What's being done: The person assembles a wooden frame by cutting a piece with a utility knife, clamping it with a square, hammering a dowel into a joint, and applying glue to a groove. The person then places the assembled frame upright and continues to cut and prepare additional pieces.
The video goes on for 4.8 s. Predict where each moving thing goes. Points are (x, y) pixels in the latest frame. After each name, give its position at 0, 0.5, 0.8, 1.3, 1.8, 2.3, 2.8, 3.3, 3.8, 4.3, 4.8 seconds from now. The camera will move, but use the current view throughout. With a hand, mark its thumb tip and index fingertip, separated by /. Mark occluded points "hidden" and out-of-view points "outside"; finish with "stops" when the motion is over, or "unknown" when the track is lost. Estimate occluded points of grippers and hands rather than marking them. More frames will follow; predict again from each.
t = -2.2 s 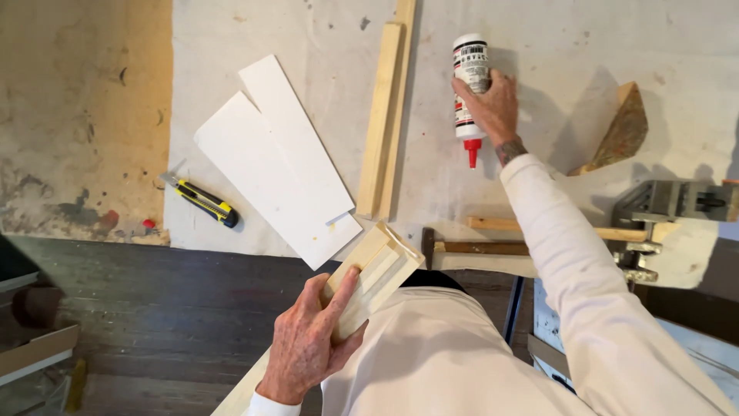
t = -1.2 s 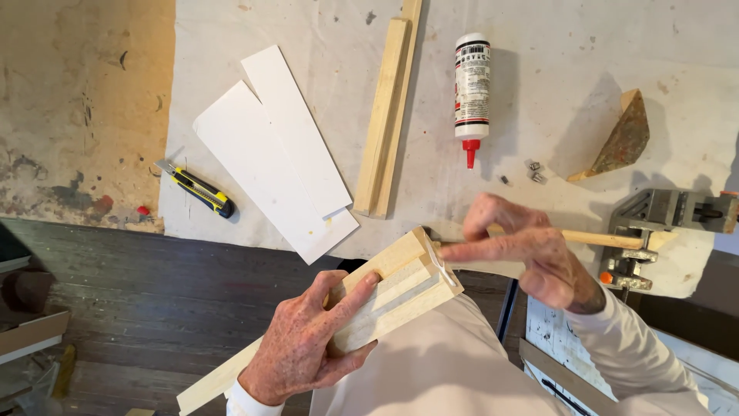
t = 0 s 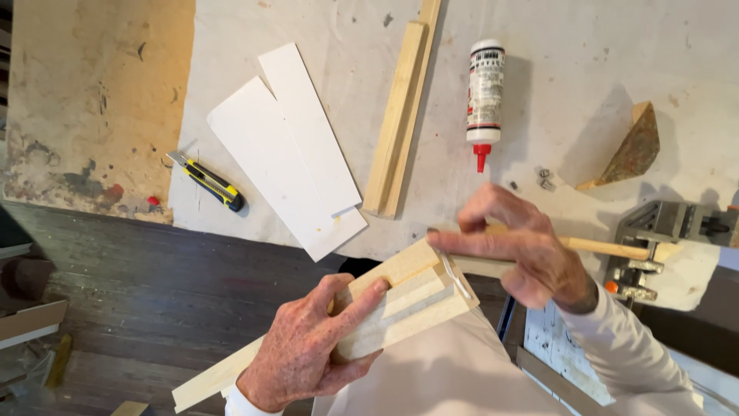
long mitred wooden frame bar: (344, 298) (345, 297) (344, 299) (346, 296) (347, 291) (346, 293) (344, 296) (345, 293) (342, 289) (341, 288) (342, 276)
short mitred wooden frame bar: (367, 340) (368, 338) (368, 340) (369, 338) (368, 333) (366, 337) (366, 338) (368, 335) (366, 331) (366, 329) (370, 312)
left hand: (370, 348)/(378, 283) (370, 349)/(379, 287) (371, 349)/(381, 285) (373, 346)/(379, 284) (375, 343)/(381, 281) (375, 346)/(379, 281) (374, 347)/(378, 282) (376, 344)/(379, 280) (373, 343)/(378, 278) (371, 340)/(377, 275) (379, 315)/(372, 260)
right hand: (522, 273)/(444, 230) (529, 272)/(445, 235) (532, 264)/(444, 233) (539, 267)/(460, 248) (569, 285)/(480, 272) (571, 287)/(477, 262) (566, 297)/(458, 242) (554, 294)/(451, 231) (546, 284)/(444, 224) (567, 293)/(456, 238) (534, 306)/(454, 217)

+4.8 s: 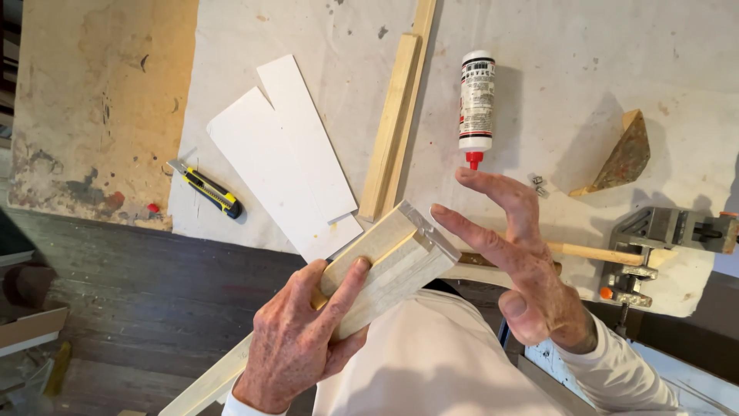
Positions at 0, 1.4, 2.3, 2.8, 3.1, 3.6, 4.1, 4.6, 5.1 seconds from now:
long mitred wooden frame bar: (331, 281) (332, 271) (326, 274) (323, 276) (319, 275) (317, 277) (318, 277) (322, 280) (324, 278)
short mitred wooden frame bar: (358, 315) (358, 306) (350, 313) (345, 319) (342, 317) (341, 320) (341, 319) (344, 322) (348, 318)
left hand: (367, 320)/(361, 265) (368, 316)/(360, 257) (364, 319)/(352, 258) (360, 326)/(349, 261) (358, 326)/(347, 263) (356, 328)/(343, 265) (355, 329)/(345, 264) (355, 331)/(347, 264) (360, 329)/(352, 264)
right hand: (508, 308)/(436, 222) (485, 312)/(417, 235) (539, 300)/(444, 240) (539, 300)/(441, 245) (537, 294)/(441, 245) (554, 337)/(443, 246) (540, 316)/(444, 261) (541, 301)/(439, 243) (530, 290)/(431, 228)

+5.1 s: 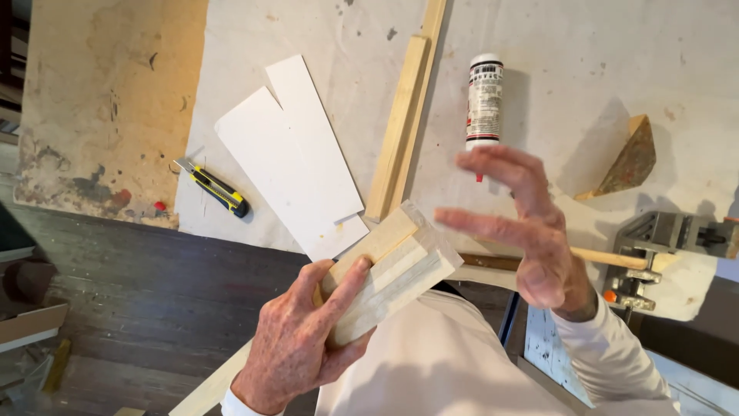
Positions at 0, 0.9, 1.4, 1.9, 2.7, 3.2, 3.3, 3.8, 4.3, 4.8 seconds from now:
long mitred wooden frame bar: (334, 281) (340, 278) (338, 281) (340, 282) (341, 285) (347, 285) (345, 286) (347, 289) (344, 286) (353, 288)
short mitred wooden frame bar: (357, 321) (362, 317) (362, 320) (363, 321) (364, 324) (369, 326) (368, 327) (369, 331) (367, 327) (374, 329)
left hand: (368, 332)/(362, 267) (369, 322)/(366, 264) (370, 324)/(366, 266) (371, 324)/(369, 265) (371, 334)/(370, 273) (373, 332)/(376, 271) (373, 333)/(376, 272) (376, 341)/(375, 275) (376, 341)/(371, 271) (384, 341)/(379, 275)
right hand: (544, 295)/(443, 233) (515, 301)/(433, 233) (516, 287)/(433, 222) (510, 277)/(430, 216) (529, 280)/(433, 213) (560, 295)/(448, 233) (559, 296)/(447, 235) (566, 294)/(470, 242) (594, 305)/(480, 257) (601, 282)/(520, 247)

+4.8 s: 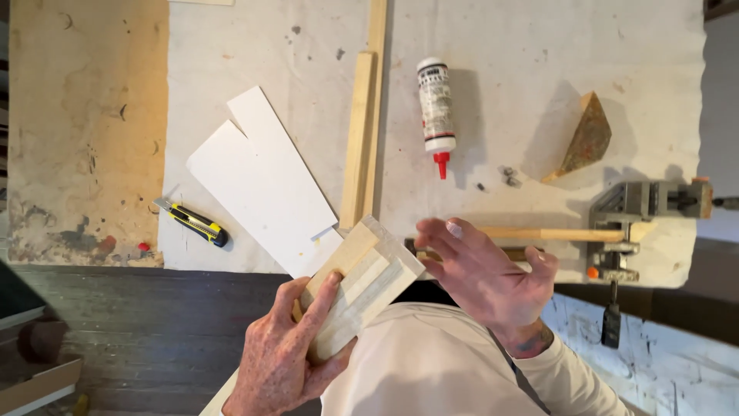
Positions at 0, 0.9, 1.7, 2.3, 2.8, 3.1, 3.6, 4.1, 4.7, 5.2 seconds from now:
long mitred wooden frame bar: (312, 295) (340, 322) (488, 228) (694, 131) (644, 126) (637, 124) (639, 122) (649, 98) (645, 95) (648, 92)
short mitred wooden frame bar: (336, 332) (355, 343) (469, 253) (549, 228) (522, 228) (528, 224) (537, 225) stops
left hand: (351, 343)/(333, 279) (364, 353)/(383, 306) (538, 361)/(561, 364) (575, 238)/(608, 225) (558, 232)/(565, 218) (571, 235)/(575, 219) (577, 186)/(576, 180) (585, 25)/outside outside outside
right hand: (532, 254)/(449, 231) (444, 309)/(414, 311) (492, 285)/(485, 207) (689, 109)/(717, 72) (643, 95)/(662, 83) (630, 95)/(662, 73) (628, 99)/(676, 67) (640, 102)/(674, 70) (636, 103)/(665, 76) (645, 98)/(664, 78)

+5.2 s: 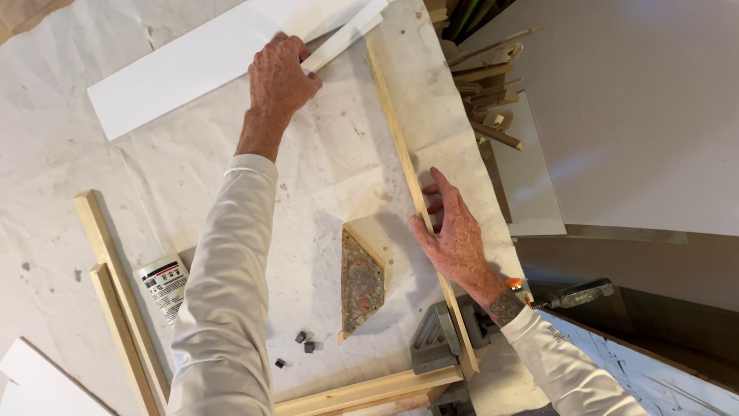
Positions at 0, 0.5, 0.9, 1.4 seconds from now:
narrow white shim strip: (341, 45) (321, 24) (321, 66) (320, 73)
narrow white shim strip: (343, 35) (317, 16) (320, 60) (321, 44)
left hand: (310, 77)/(305, 59) (280, 52)/(274, 37) (290, 100)/(285, 82) (293, 89)/(292, 71)

